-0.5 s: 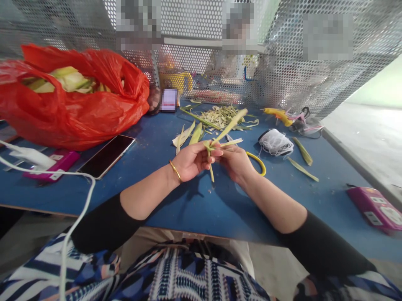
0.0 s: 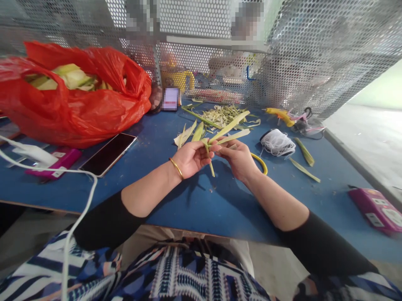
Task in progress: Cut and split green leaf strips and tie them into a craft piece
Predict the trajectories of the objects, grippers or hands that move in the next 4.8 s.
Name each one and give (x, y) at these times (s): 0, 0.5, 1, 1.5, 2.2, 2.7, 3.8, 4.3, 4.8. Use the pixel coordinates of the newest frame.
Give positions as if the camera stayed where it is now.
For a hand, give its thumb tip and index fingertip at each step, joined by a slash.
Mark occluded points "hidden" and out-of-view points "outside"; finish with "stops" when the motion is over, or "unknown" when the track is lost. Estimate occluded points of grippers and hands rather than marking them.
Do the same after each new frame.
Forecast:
knotted green leaf strips: (209, 145) (206, 141) (208, 143) (199, 142) (215, 151) (218, 153) (220, 149) (215, 142) (216, 143)
left hand: (207, 143)/(216, 135) (204, 141)/(214, 136) (207, 144)/(216, 138) (197, 142)/(203, 135) (217, 153)/(219, 158) (227, 151)/(220, 153) (224, 152)/(220, 150) (218, 143)/(219, 141) (217, 145)/(212, 141)
right hand: (214, 146)/(216, 141) (212, 149)/(212, 152) (211, 147)/(216, 154) (209, 151)/(211, 139) (222, 144)/(220, 152) (222, 143)/(222, 152) (221, 142)/(224, 138) (223, 145)/(217, 143) (230, 129)/(227, 143)

